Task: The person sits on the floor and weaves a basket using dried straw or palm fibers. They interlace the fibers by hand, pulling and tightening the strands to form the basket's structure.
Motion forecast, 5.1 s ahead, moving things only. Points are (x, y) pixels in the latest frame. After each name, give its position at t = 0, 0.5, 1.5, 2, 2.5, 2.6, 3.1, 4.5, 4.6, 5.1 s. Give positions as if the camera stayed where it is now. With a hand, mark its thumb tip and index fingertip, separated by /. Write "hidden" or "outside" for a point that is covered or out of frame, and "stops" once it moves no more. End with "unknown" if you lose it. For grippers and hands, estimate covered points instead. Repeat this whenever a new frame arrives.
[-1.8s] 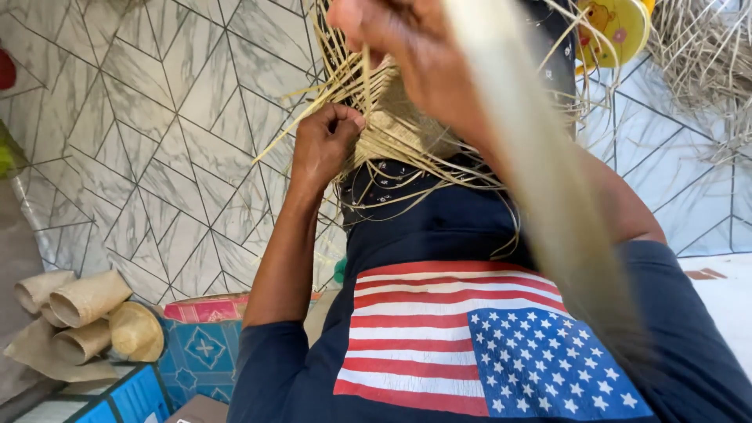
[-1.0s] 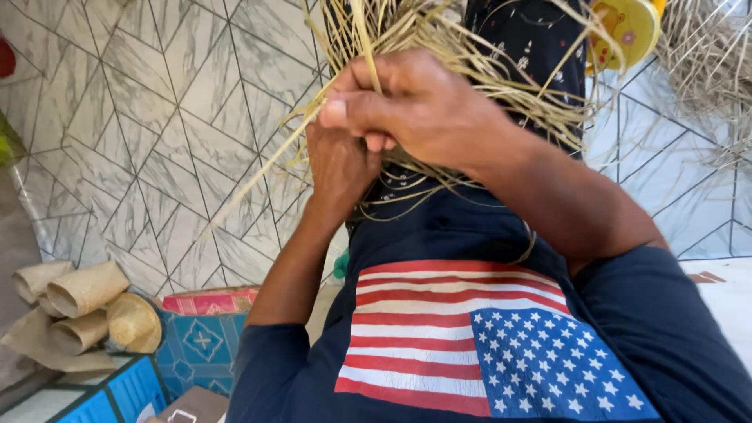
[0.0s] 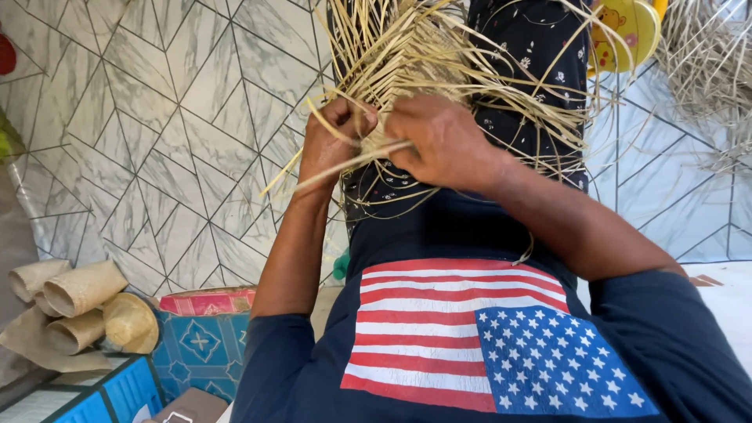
partly woven straw basket: (411, 92) (414, 104) (416, 95) (416, 100) (416, 110) (416, 109) (418, 94) (424, 114) (419, 118) (416, 105)
left hand: (376, 118)/(373, 121) (380, 109)/(381, 118) (388, 115)/(388, 118) (386, 123)/(374, 113) (383, 115)/(378, 124) (382, 115)/(375, 126) (391, 103)/(391, 113) (396, 116)/(385, 116) (392, 110)/(381, 117) (389, 97)/(369, 128)
right hand: (387, 147)/(396, 143) (396, 89)/(401, 96) (403, 122)/(428, 130) (365, 94)/(379, 118) (381, 100)/(387, 87) (367, 93)/(386, 84) (398, 144)/(411, 138) (389, 82)/(405, 101) (375, 100)/(389, 107) (411, 110)/(434, 103)

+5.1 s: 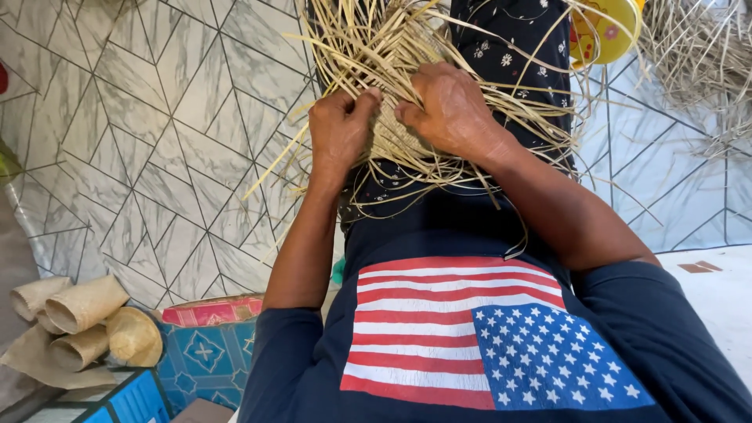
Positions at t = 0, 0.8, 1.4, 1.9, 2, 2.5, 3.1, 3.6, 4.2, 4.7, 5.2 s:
partly woven straw basket: (402, 100) (411, 99) (394, 101) (386, 110) (387, 112) (380, 116) (382, 117) (388, 104) (387, 103) (392, 108) (399, 104)
left hand: (375, 92)/(356, 125) (377, 96)/(372, 100) (355, 60)/(356, 64) outside (251, 6)/outside (351, 128)/(343, 122) (348, 129)/(340, 135) (358, 126)/(359, 123) (360, 121)/(361, 125) (370, 108)/(363, 120) (373, 107)/(369, 117)
right hand: (398, 105)/(420, 97) (505, 58)/outside (417, 150)/(406, 125) (421, 157)/(411, 138) (409, 165)/(410, 137) (376, 92)/(364, 104) (360, 118)/(363, 111) (393, 120)/(404, 117) (395, 100)/(405, 103) (378, 80)/(378, 86) (377, 93)/(387, 89)

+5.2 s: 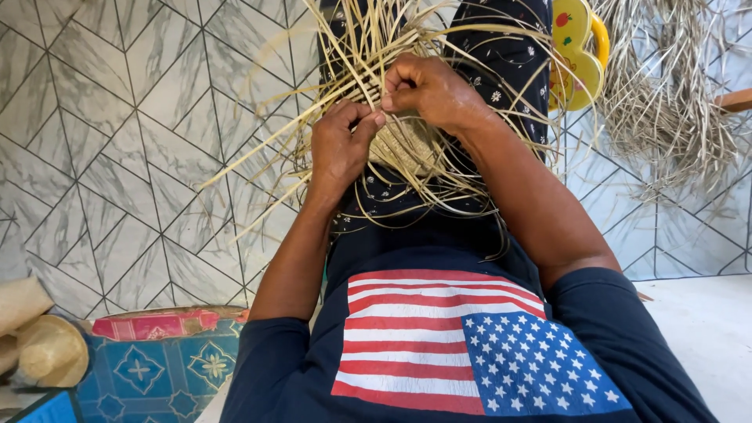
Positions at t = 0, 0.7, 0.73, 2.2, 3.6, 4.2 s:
left hand: (381, 117)/(375, 126) (369, 128)/(369, 131) (370, 127)/(370, 130) (370, 134)/(371, 134) (374, 150)/(373, 148) (371, 149)/(366, 133)
right hand: (385, 105)/(397, 102) (370, 109)/(382, 110) (370, 107)/(383, 110) (386, 117)/(412, 132) (385, 144)/(399, 147) (388, 150)/(409, 147)

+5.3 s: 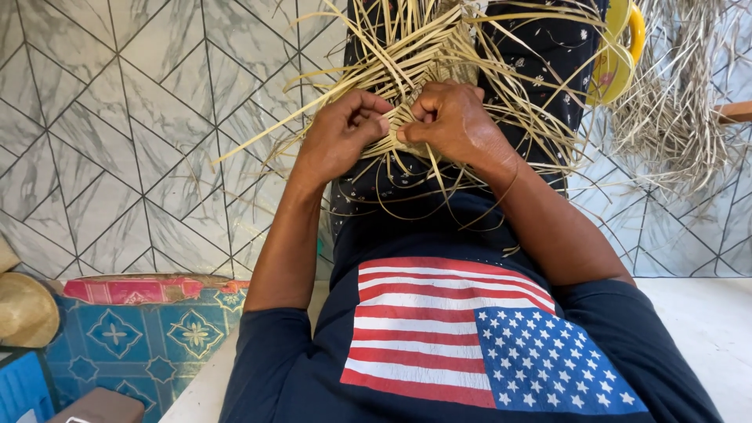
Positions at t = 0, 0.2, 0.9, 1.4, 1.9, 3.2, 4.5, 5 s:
partly woven straw basket: (430, 85) (430, 85) (430, 90) (433, 89) (432, 92) (430, 86) (414, 98) (417, 101)
left hand: (388, 126)/(388, 111) (392, 113)/(394, 108) (362, 119)/(363, 117) (353, 59)/(360, 64) (299, 94)/(278, 65) (391, 112)/(380, 109) (396, 101)/(387, 108) (399, 93)/(386, 107)
right hand: (399, 136)/(419, 131) (399, 139)/(423, 136) (405, 155)/(414, 150) (404, 155)/(413, 152) (394, 155)/(402, 143) (388, 159)/(392, 136) (397, 84)/(400, 85) (405, 67)/(405, 69)

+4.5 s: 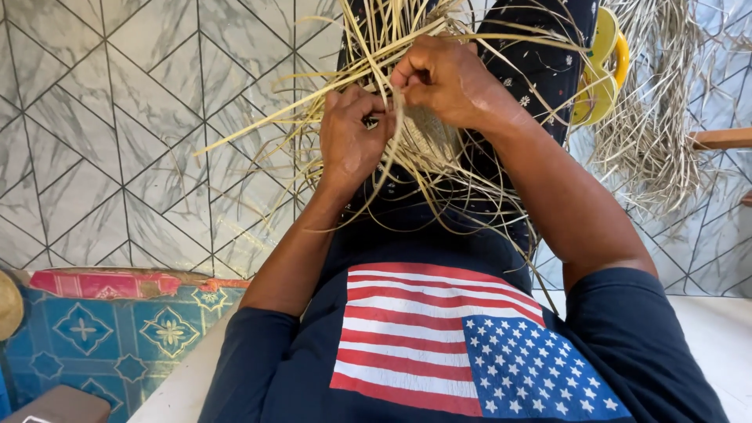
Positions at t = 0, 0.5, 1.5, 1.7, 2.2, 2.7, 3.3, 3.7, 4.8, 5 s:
partly woven straw basket: (417, 108) (420, 111) (414, 114) (413, 116) (416, 112) (427, 114) (435, 112) (449, 109) stops
left hand: (400, 110)/(391, 116) (403, 102)/(389, 115) (374, 94)/(370, 93) (378, 93)/(370, 87) (393, 47)/(358, 45) (409, 110)/(390, 119) (405, 114)/(390, 119) (413, 117)/(399, 111) (410, 127)/(399, 124) (402, 127)/(400, 123)
right hand: (402, 93)/(405, 95) (411, 78)/(411, 80) (408, 85)/(401, 94) (407, 90)/(406, 95) (417, 89)/(419, 96) (415, 82)/(428, 90) (410, 102)/(421, 106) (343, 241)/(348, 248) (330, 239)/(318, 246) (387, 217)/(373, 190)

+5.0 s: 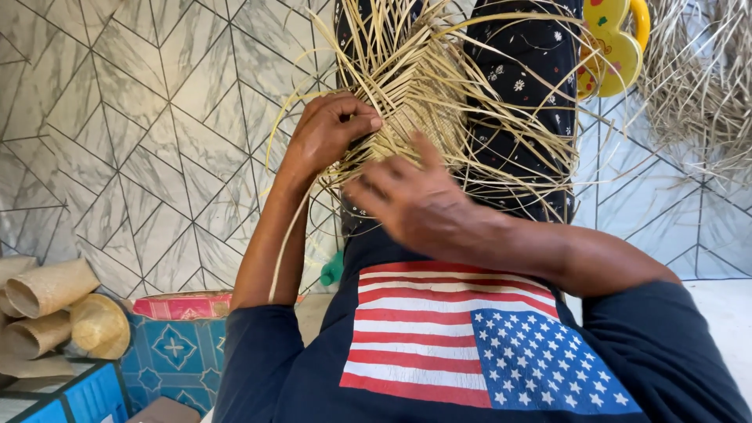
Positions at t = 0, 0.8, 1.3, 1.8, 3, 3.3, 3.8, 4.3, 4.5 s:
left hand: (379, 124)/(379, 121) (387, 139)/(391, 129) (387, 138)/(391, 127) (395, 143)/(398, 131) (381, 143)/(375, 135) (378, 142)/(374, 138) (380, 146)/(382, 141) (376, 128)/(379, 123) (378, 131)/(379, 131)
right hand: (374, 211)/(352, 187) (425, 128)/(431, 127) (408, 120)/(414, 128) (400, 140)/(408, 138) (388, 153)/(407, 149) (390, 145)/(402, 147) (400, 160)/(414, 157) (488, 185)/(496, 177) (566, 211)/(558, 211)

